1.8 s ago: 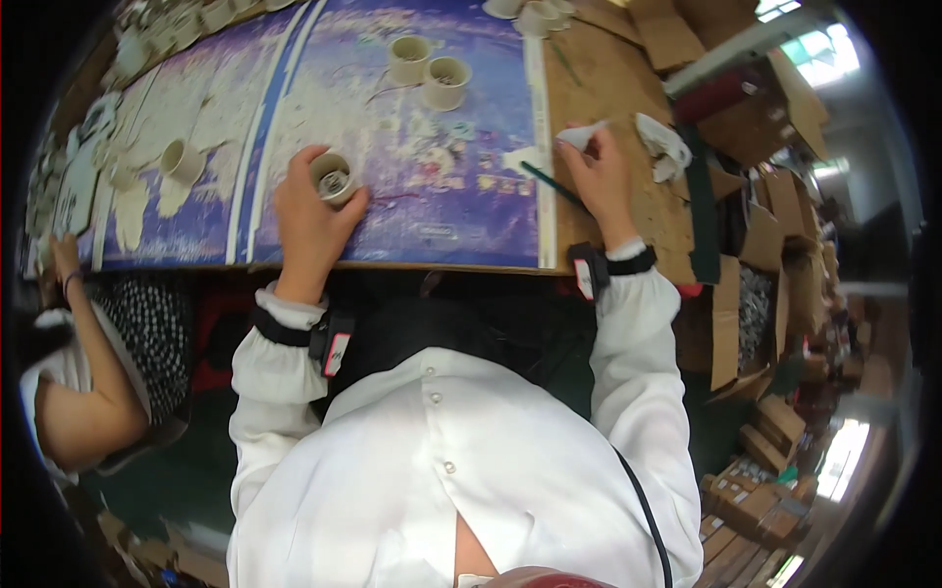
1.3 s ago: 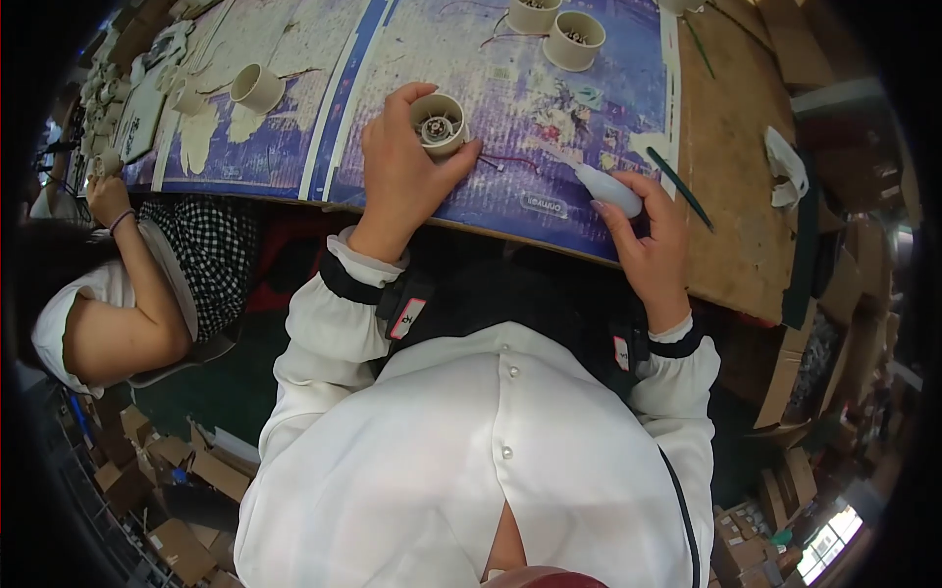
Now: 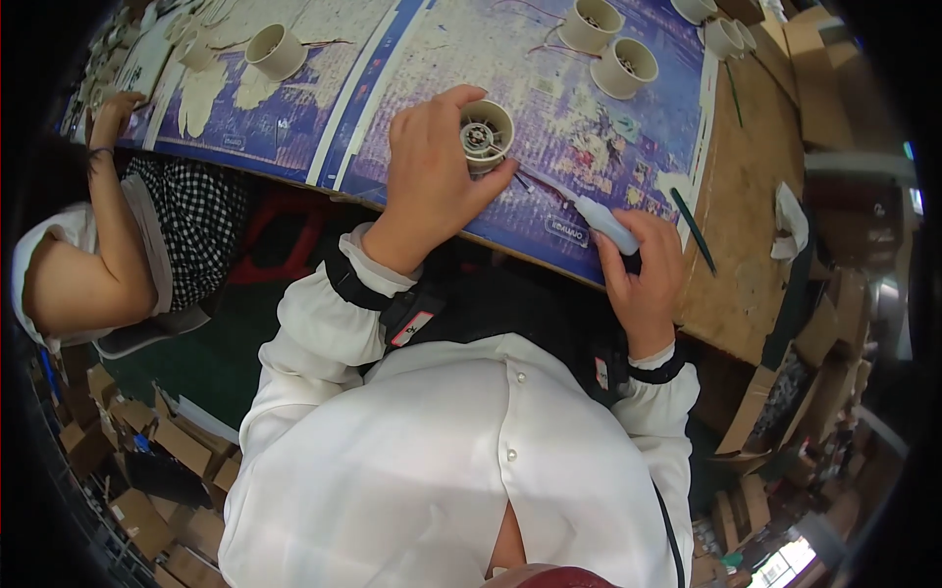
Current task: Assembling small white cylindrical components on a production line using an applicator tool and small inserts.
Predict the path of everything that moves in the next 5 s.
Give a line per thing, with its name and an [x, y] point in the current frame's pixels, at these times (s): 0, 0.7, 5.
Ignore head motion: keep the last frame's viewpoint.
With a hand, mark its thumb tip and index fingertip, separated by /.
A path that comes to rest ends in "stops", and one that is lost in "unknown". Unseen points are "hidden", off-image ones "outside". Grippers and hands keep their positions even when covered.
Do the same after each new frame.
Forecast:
white glue bottle with long nozzle: [605, 225] hidden [604, 250]

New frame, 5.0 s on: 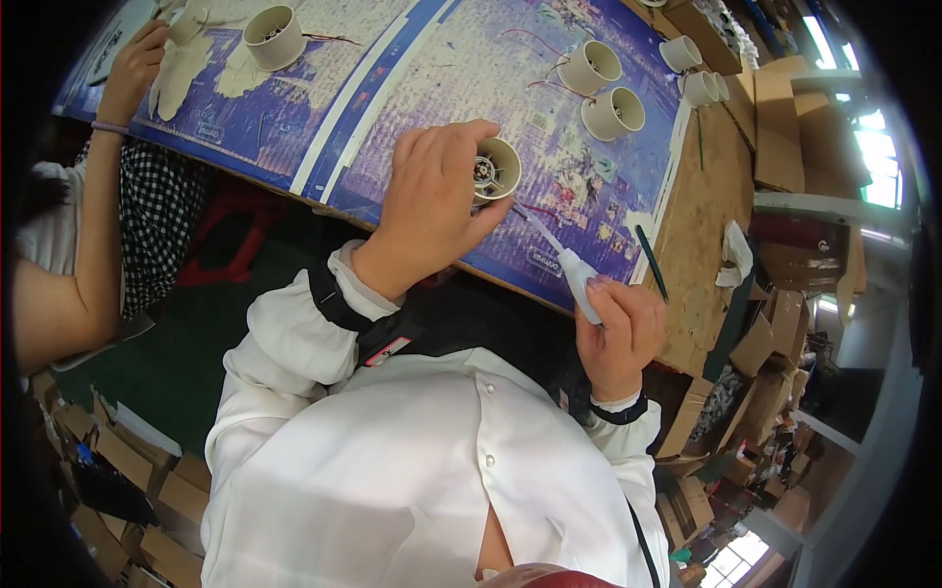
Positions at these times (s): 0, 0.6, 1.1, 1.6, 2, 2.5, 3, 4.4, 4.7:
white cylindrical housing with wires: [493, 169] [494, 171] [494, 172] [494, 172] [489, 168] [483, 163] [306, 79] [283, 78] [283, 78]
white cylindrical housing with wires: [614, 113] [614, 113] [614, 113] [614, 113] [614, 113] [614, 113] [614, 113] [552, 185] [555, 176]
white glue bottle with long nozzle: [581, 282] [580, 286] [581, 286] [580, 288] [602, 290] [671, 254] [705, 210] [685, 201] [685, 201]
right hand: [583, 293]/[590, 283] [582, 297]/[587, 287] [584, 297]/[587, 286] [583, 298]/[587, 287] [603, 292]/[617, 282] [679, 267]/[662, 230] [689, 214]/[694, 197] [561, 225]/[582, 182] [534, 195]/[566, 160]

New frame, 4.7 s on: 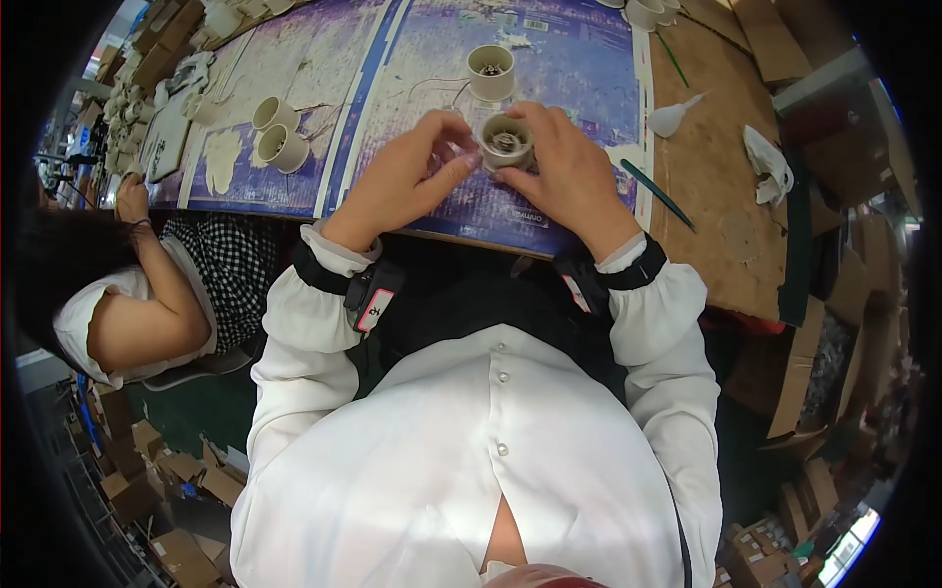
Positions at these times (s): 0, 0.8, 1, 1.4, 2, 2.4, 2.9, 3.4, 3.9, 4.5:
white cylindrical housing with wires: [506, 144] [495, 149] [481, 143] [464, 156] [453, 145] [469, 139] [472, 129] [484, 142] [484, 146] [472, 145]
left hand: [470, 163]/[462, 134] [449, 147]/[463, 106] [478, 173]/[497, 112] [490, 187]/[480, 125] [488, 170]/[471, 116] [445, 101]/[481, 117] [492, 141]/[469, 99] [489, 159]/[481, 116] [489, 161]/[482, 116] [477, 169]/[468, 116]
right hand: [506, 169]/[518, 128] [524, 162]/[501, 129] [530, 140]/[523, 107] [513, 170]/[506, 154] [518, 161]/[508, 150] [513, 142]/[506, 133] [516, 134]/[510, 129] [523, 124]/[516, 124] [530, 114]/[523, 116] [516, 141]/[513, 133]

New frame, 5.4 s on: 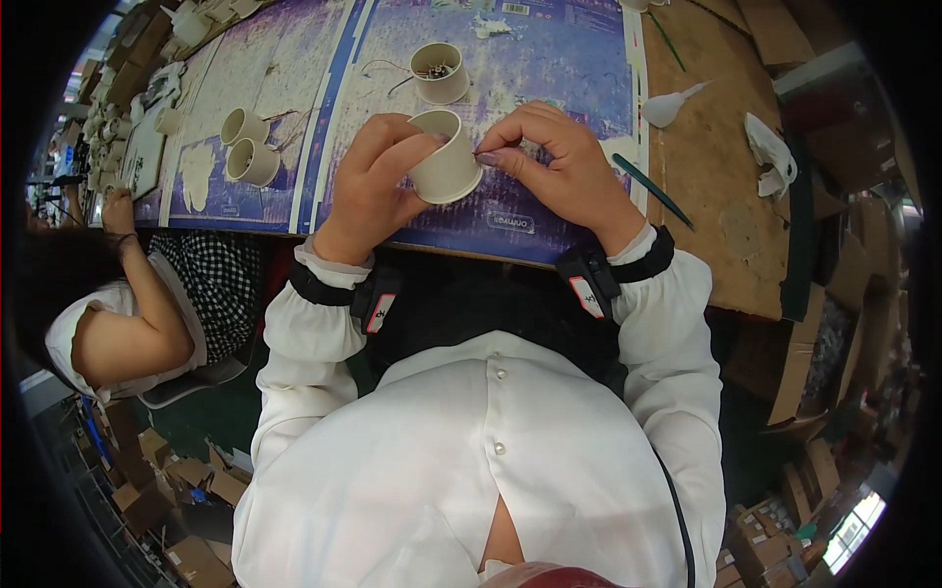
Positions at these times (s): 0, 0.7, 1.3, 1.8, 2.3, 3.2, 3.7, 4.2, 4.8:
dark green tweezers: [653, 190] [653, 190] [653, 190] [653, 190] [648, 176] [580, 104] [578, 97] [498, 104] [494, 110]
left hand: [449, 173]/[445, 139] [458, 180]/[418, 129] [459, 173]/[439, 129] [475, 165]/[442, 117] [476, 168]/[454, 121] unknown
right hand: [493, 159]/[489, 147] [484, 165]/[483, 154] [493, 177]/[488, 170] [509, 186]/[503, 178] [663, 187]/[659, 166] [559, 120]/[557, 103] [550, 116]/[553, 96] [481, 129]/[482, 109] [477, 131]/[479, 114]

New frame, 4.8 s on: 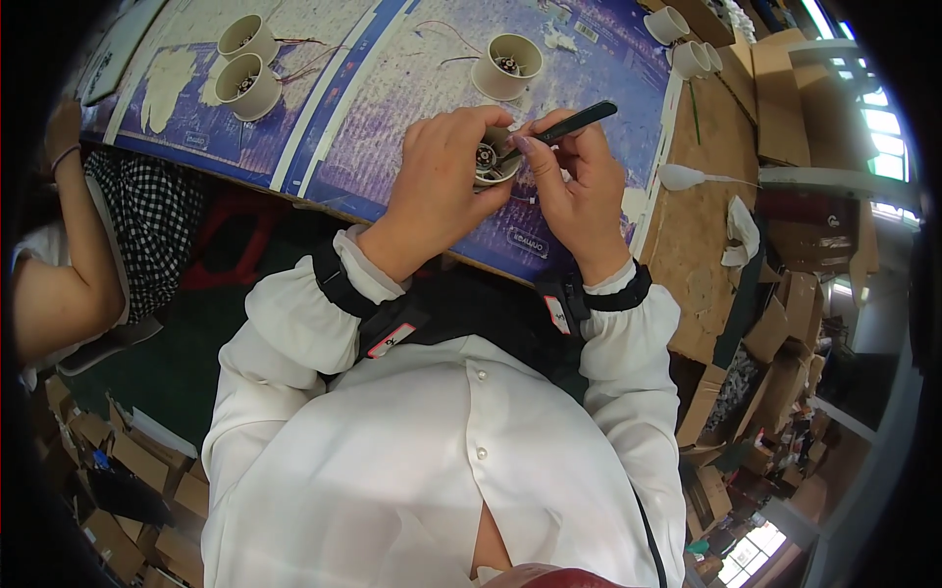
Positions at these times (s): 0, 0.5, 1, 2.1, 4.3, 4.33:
white cylindrical housing with wires: [495, 156] [494, 156] hidden [474, 142] [488, 153] [488, 153]
dark green tweezers: [556, 132] [559, 131] [555, 143] [574, 221] [561, 136] [560, 137]
right hand: [526, 143]/[536, 127] [525, 145]/[534, 128] [521, 150]/[531, 135] [550, 217]/[554, 206] [525, 141]/[533, 132] [524, 142]/[532, 133]

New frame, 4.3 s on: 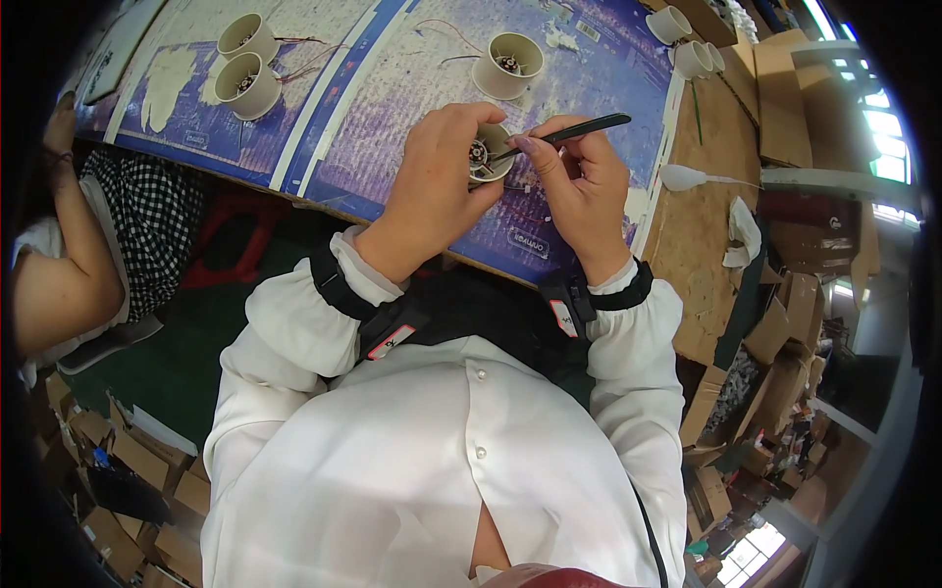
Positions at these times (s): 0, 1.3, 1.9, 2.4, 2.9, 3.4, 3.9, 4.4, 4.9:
white cylindrical housing with wires: [489, 153] [488, 152] [486, 152] [484, 150] [493, 158] [492, 156] [489, 154] [487, 153] [468, 143]
dark green tweezers: [561, 137] [555, 141] [560, 142] [550, 140] [564, 143] [557, 144] [555, 146] [547, 147] [595, 191]
left hand: [491, 179]/[499, 118] [491, 178]/[500, 118] [491, 177]/[498, 117] [488, 172]/[494, 111] [489, 178]/[503, 120] [490, 180]/[504, 120] [491, 174]/[502, 119] [491, 172]/[499, 117] [486, 164]/[482, 107]
right hand: [525, 141]/[532, 133] [514, 149]/[523, 137] [519, 145]/[525, 139] [511, 148]/[518, 138] [517, 149]/[523, 143] [516, 149]/[524, 143] [513, 152]/[522, 145] [510, 151]/[519, 144] [630, 206]/[637, 200]

